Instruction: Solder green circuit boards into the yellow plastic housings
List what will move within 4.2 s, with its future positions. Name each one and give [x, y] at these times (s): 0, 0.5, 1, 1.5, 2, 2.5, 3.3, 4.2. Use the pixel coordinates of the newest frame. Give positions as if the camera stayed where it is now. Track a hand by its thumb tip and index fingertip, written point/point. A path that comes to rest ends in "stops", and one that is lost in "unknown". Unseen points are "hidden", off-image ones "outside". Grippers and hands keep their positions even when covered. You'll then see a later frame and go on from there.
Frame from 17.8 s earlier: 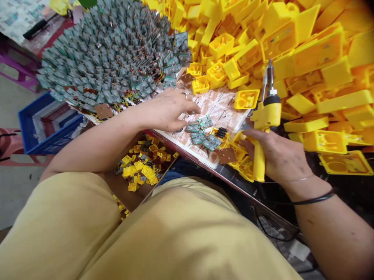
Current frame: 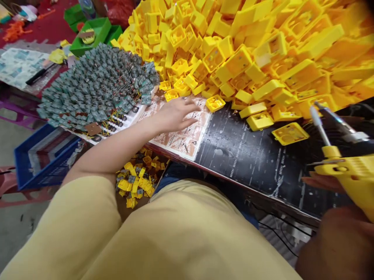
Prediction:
yellow soldering gun: hidden hidden [229, 121] [284, 141] [274, 151] [273, 144] [288, 145] [270, 142]
yellow plastic housing: [215, 103] [212, 135] [211, 139] [242, 153] [244, 159] [245, 155] [246, 154] [239, 156]
yellow plastic housing: hidden [210, 115] [213, 116] [207, 114] [208, 114] [206, 112] [221, 133] [212, 150]
yellow plastic housing: hidden [188, 101] [186, 107] [183, 114] stops
left hand: [193, 119]/[196, 111] [217, 140]/[209, 124] [206, 123]/[215, 113] [192, 144]/[190, 141] [213, 121]/[217, 107] [199, 141]/[198, 139] [224, 142]/[219, 127] [201, 155]/[224, 144]

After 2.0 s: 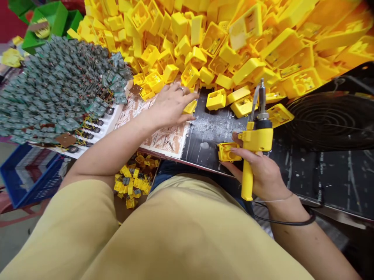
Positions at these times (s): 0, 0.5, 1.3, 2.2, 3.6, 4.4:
yellow soldering gun: [258, 139] [256, 132] [271, 132] [252, 131] [231, 124] [238, 132]
yellow plastic housing: [228, 152] [229, 147] [231, 146] [222, 149] [216, 146] [219, 152]
yellow plastic housing: [190, 107] [187, 104] [202, 127] [196, 146] [207, 142] [209, 147]
yellow plastic housing: [162, 110] [162, 110] [162, 110] [162, 110] [187, 134] [192, 143]
left hand: [195, 114]/[199, 98] [184, 137]/[183, 134] [206, 137]/[201, 119] [186, 152]/[207, 138] [190, 143]/[191, 116] [169, 114]/[177, 104]
right hand: [224, 161]/[231, 147] [219, 155]/[228, 140] [225, 156]/[236, 142] [220, 158]/[228, 143] [208, 151]/[209, 136] [211, 156]/[213, 136]

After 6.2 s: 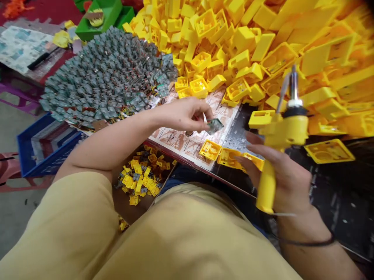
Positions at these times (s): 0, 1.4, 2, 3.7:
yellow soldering gun: [285, 131] [240, 124] [233, 128] hidden
yellow plastic housing: [210, 150] [210, 150] [218, 149] [217, 150]
green circuit board: [214, 125] [206, 145] hidden hidden
left hand: [207, 130]/[210, 127] [210, 136]/[210, 137] [200, 140]/[204, 142] [208, 142]/[210, 143]
right hand: [229, 158]/[238, 149] [203, 150]/[211, 144] [209, 155]/[212, 142] unknown

